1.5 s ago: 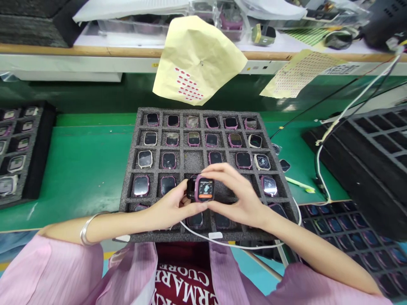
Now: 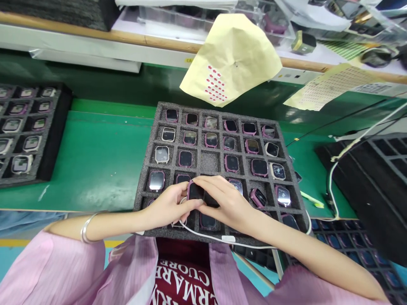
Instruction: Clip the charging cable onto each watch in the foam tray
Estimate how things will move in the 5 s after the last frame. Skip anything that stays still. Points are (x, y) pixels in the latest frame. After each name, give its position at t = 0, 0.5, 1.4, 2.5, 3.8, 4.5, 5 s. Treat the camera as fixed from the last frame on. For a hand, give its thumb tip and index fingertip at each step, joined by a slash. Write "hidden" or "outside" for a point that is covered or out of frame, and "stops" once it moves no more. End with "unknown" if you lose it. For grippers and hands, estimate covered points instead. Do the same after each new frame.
black charging clip with white cable: (188, 198) (190, 203) (189, 204) (170, 198) (161, 197) (151, 221) (152, 222)
purple smartwatch: (195, 192) (197, 197) (197, 200) (213, 190) hidden (196, 198) (196, 198)
purple smartwatch: (183, 180) (183, 180) (183, 180) (183, 180) (182, 187) (172, 208) (173, 227)
left hand: (205, 199)/(202, 195) (204, 201)/(199, 199) (203, 203)/(200, 196) (180, 219)/(180, 200) (177, 216)/(176, 198) (168, 217)/(173, 214) (179, 234)/(162, 221)
right hand: (198, 200)/(193, 182) (194, 207)/(193, 185) (194, 208)/(194, 188) (210, 194)/(208, 177) (182, 185)/(177, 175) (174, 220)/(168, 196) (181, 250)/(164, 214)

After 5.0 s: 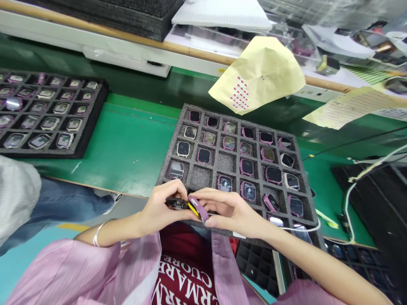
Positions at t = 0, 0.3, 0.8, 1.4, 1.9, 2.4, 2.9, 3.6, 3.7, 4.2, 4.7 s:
black charging clip with white cable: (177, 203) (181, 203) (185, 201) (195, 186) (188, 196) (188, 199) (188, 200) (188, 202) (188, 202) (189, 202) (189, 190)
purple smartwatch: (198, 208) (199, 224) (207, 212) (210, 184) (195, 191) (194, 192) (195, 194) (197, 195) (197, 195) (198, 196) (209, 172)
left hand: (201, 217)/(185, 204) (201, 232)/(186, 196) (210, 216)/(191, 190) (201, 213)/(202, 193) (202, 197)/(200, 196) (199, 198)/(199, 195) (200, 199)/(198, 199) (201, 201)/(198, 202) (200, 201)/(197, 202) (201, 201)/(201, 200) (199, 206)/(198, 195)
right hand: (206, 226)/(191, 196) (210, 244)/(191, 208) (210, 239)/(191, 200) (206, 199)/(205, 171) (192, 205)/(188, 182) (193, 208)/(190, 183) (192, 210)/(191, 184) (192, 210)/(191, 186) (193, 210)/(192, 186) (193, 208)/(192, 187) (200, 184)/(203, 168)

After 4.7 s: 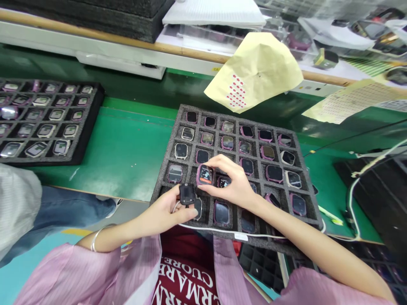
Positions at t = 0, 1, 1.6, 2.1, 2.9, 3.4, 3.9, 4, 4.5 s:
black charging clip with white cable: (187, 194) (167, 201) (168, 207) (184, 193) (183, 191) (184, 192) (179, 179) (173, 186) (167, 198)
purple smartwatch: (205, 175) hidden (204, 165) stops
purple smartwatch: (175, 174) (175, 196) (173, 198) (188, 185) (187, 184) (188, 186) (193, 165) (187, 162) (183, 163)
left hand: (197, 210)/(196, 198) (183, 209)/(183, 196) (180, 200)/(178, 201) (195, 187)/(192, 190) (196, 186)/(189, 190) (196, 187)/(193, 189) (190, 189)/(188, 181) (183, 192)/(182, 184) (175, 210)/(176, 203)
right hand: (198, 187)/(201, 171) (181, 203)/(172, 191) (182, 254)/(170, 247) (198, 237)/(183, 221) (186, 196)/(183, 178) (187, 198)/(183, 177) (188, 174)/(188, 159) (184, 169)/(186, 155) (179, 198)/(187, 187)

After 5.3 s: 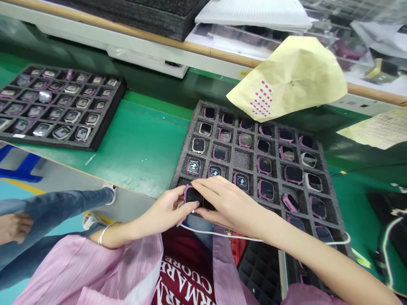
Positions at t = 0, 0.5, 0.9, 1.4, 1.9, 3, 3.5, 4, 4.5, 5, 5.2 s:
black charging clip with white cable: (186, 200) (183, 206) (183, 207) (184, 207) (183, 207) (211, 192) (208, 200) (208, 204) (208, 206) stops
silver smartwatch: (211, 201) (211, 201) (211, 201) (211, 201) (211, 201) (240, 195) (217, 196) (217, 200) (215, 201) (215, 205) (214, 204)
left hand: (199, 201)/(197, 198) (196, 201)/(198, 199) (195, 201)/(196, 200) (196, 202)/(198, 199) (195, 203)/(198, 199) (224, 212)/(216, 197) (226, 200)/(217, 201) (224, 204)/(220, 202) (224, 207)/(219, 205) (223, 210)/(217, 209) (222, 211)/(217, 210)
right hand: (198, 203)/(190, 187) (190, 210)/(187, 189) (188, 212)/(187, 190) (189, 212)/(186, 191) (190, 210)/(187, 192) (236, 204)/(234, 187) (218, 202)/(214, 191) (218, 206)/(215, 190) (213, 213)/(214, 195) (214, 215)/(216, 199) (216, 213)/(217, 200)

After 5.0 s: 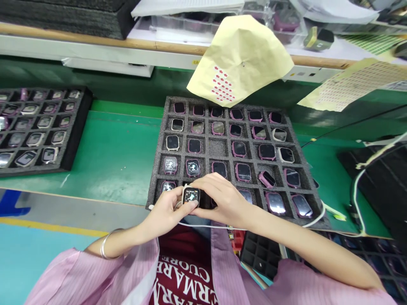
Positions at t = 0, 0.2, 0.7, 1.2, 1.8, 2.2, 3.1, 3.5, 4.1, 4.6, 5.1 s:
black charging clip with white cable: (185, 202) (185, 202) (178, 186) (206, 187) (203, 200) (204, 204) (206, 195) (204, 192) (228, 201) (222, 209) (223, 211)
purple smartwatch: (245, 196) (245, 196) (245, 196) (245, 196) (245, 196) (245, 196) (246, 202) (247, 204) (239, 206) (230, 206) (230, 207)
left hand: (198, 200)/(195, 200) (197, 201)/(196, 201) (187, 196)/(186, 186) (218, 203)/(213, 194) (217, 200)/(218, 194) (218, 201)/(215, 205) (221, 209)/(217, 193) (216, 202)/(213, 190) (247, 224)/(239, 206) (242, 212)/(239, 206) (242, 214)/(241, 206)
right hand: (190, 207)/(190, 191) (191, 205)/(190, 191) (208, 203)/(206, 187) (221, 205)/(222, 194) (211, 202)/(205, 187) (265, 179)/(265, 171) (215, 204)/(215, 183) (246, 212)/(243, 198) (248, 216)/(242, 197) (236, 213)/(228, 197) (233, 216)/(230, 197)

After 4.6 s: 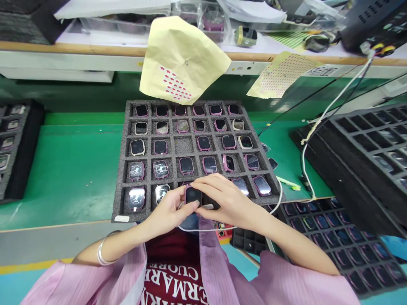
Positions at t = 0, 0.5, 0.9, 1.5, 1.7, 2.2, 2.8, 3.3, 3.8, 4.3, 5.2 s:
black charging clip with white cable: (187, 202) (188, 203) (189, 204) (190, 205) (190, 205) (194, 191) (214, 194) (208, 203) stops
purple smartwatch: (194, 197) (195, 197) (197, 198) (199, 199) (200, 200) (219, 191) (221, 187) stops
purple smartwatch: (240, 186) (240, 186) (240, 186) (240, 186) (240, 186) (241, 187) (242, 189) (215, 197) (213, 198) stops
left hand: (203, 200)/(203, 195) (203, 202)/(206, 194) (202, 204)/(203, 199) (204, 204)/(204, 199) (204, 204)/(206, 200) (206, 203)/(203, 196) (227, 212)/(224, 199) (232, 223)/(223, 201) (224, 205)/(221, 200) stops
right hand: (199, 202)/(190, 189) (198, 206)/(192, 189) (200, 207)/(193, 191) (199, 209)/(196, 192) (200, 209)/(196, 192) (217, 199)/(215, 182) (246, 196)/(237, 181) (221, 206)/(215, 192) (216, 206)/(211, 193) (215, 210)/(213, 192) (214, 213)/(214, 194)

